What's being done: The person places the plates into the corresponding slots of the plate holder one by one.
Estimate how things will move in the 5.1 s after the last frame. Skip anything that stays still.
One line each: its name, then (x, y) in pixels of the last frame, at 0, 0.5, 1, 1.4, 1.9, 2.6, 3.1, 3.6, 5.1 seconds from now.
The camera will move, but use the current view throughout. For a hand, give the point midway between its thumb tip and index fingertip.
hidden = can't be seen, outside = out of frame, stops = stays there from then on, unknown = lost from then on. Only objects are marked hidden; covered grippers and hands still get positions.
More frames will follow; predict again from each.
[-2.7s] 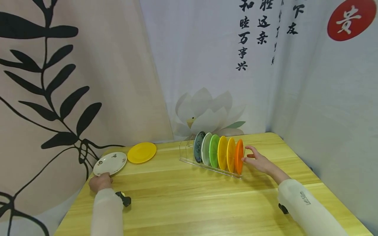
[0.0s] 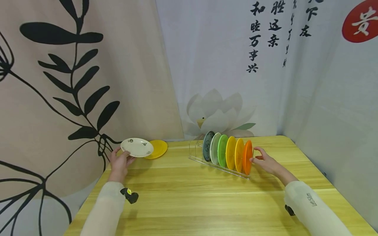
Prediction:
white patterned plate: (137, 147) (147, 142) (161, 135) (172, 134) (184, 133) (193, 135) (197, 137) (200, 143) (200, 143)
left hand: (121, 150) (131, 143) (146, 136) (156, 133) (169, 131) (180, 130) (185, 131) (181, 135) (138, 155)

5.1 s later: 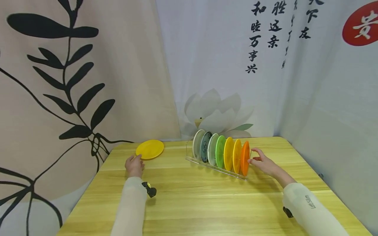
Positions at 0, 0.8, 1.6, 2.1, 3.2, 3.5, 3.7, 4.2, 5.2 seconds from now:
yellow plastic plate: (150, 149) (151, 147) (150, 145) (150, 145) (146, 151) (144, 155) (142, 157) (143, 158) (146, 155)

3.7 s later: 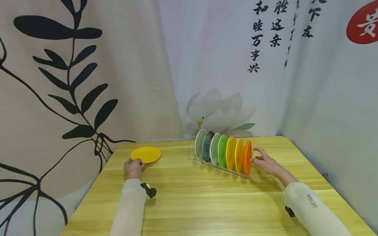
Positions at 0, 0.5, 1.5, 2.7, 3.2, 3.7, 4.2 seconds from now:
yellow plastic plate: (146, 155) (147, 156) (149, 151) (166, 137) (172, 131) (182, 131) (187, 134)
left hand: (134, 160) (134, 161) (136, 152) (152, 138) (159, 133) (169, 132) (176, 133)

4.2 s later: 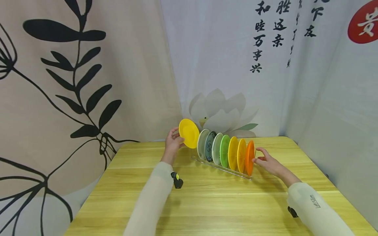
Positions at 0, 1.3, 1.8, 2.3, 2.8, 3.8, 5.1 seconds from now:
white patterned plate: (202, 143) (202, 143) (202, 143) (199, 140) (197, 137) (198, 132) (204, 127)
yellow plastic plate: (189, 134) (194, 138) (194, 138) (193, 136) (193, 133) (195, 127) (203, 123)
wire plate rack with colorful plates: (224, 155) (224, 155) (223, 155) (221, 157) (217, 157) (214, 156) (209, 155)
left hand: (179, 133) (188, 142) (196, 149) (198, 150) (193, 150) (202, 155) (189, 158)
right hand: (250, 154) (251, 152) (250, 153) (247, 158) (241, 167) (233, 153) (220, 159)

